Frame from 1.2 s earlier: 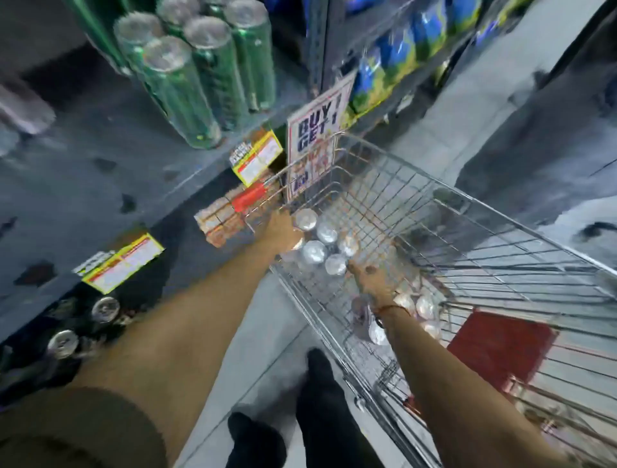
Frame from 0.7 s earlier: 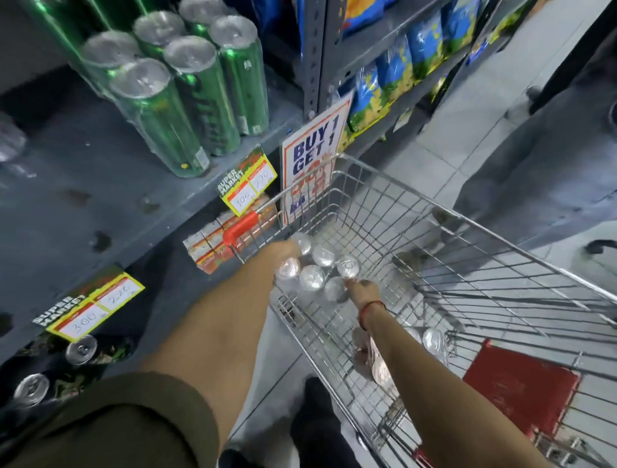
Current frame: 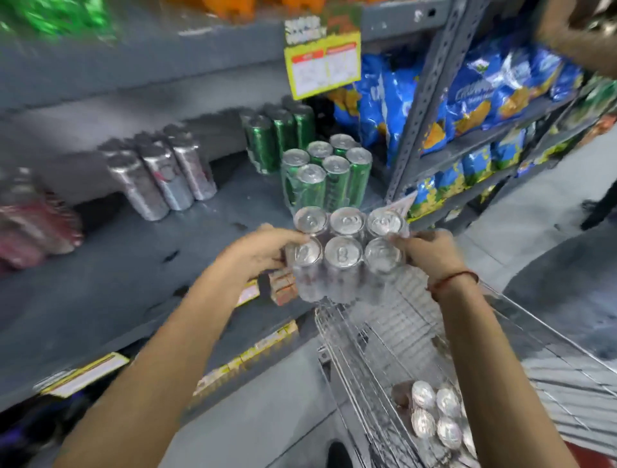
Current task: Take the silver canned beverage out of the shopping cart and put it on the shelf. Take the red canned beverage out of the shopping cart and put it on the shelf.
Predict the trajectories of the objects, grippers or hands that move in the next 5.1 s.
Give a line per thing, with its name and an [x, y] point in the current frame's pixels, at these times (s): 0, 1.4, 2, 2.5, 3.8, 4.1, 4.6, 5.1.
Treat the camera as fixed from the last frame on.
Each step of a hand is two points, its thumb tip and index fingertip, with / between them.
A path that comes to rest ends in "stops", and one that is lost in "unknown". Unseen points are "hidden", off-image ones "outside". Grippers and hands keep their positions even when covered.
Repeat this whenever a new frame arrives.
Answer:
six-pack of silver Diet Coke cans: [344, 254] [190, 224] stops
six-pack of red Coca-Cola cans: [435, 414] [435, 414] [447, 412] [449, 396] [21, 323] outside outside outside
left hand: [311, 240]/[308, 238] [367, 293]/[365, 289] [430, 400]/[412, 396] [424, 372]/[415, 375] outside outside outside [8, 365]/outside
right hand: [384, 234]/[398, 244] [393, 298]/[396, 301] [466, 408]/[483, 421] [464, 402]/[474, 413] [61, 295]/[75, 279] outside/[25, 265] [30, 299]/[76, 256] [71, 339]/[86, 288]

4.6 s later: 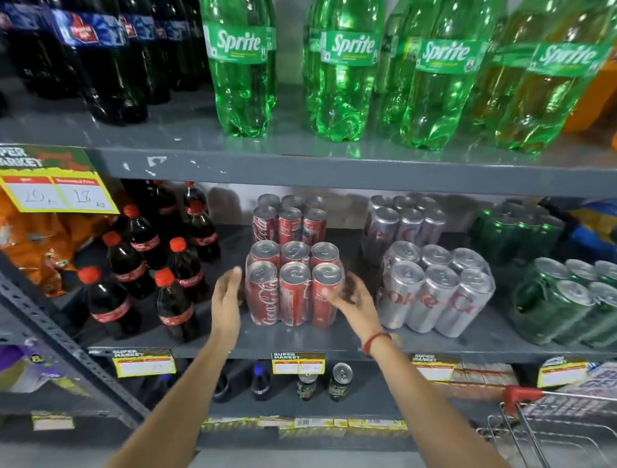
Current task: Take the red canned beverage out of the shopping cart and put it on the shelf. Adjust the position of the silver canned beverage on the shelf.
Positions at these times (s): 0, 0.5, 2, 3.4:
six-pack of red Coca-Cola cans: [293, 283] [292, 285] [285, 296] [285, 296]
left hand: [245, 272]/[245, 271] [269, 327]/[253, 302] [285, 344]/[259, 343] [410, 346]/[382, 308]
right hand: [321, 292]/[343, 273] [311, 332]/[331, 298] [358, 339]/[371, 322] [448, 347]/[466, 321]

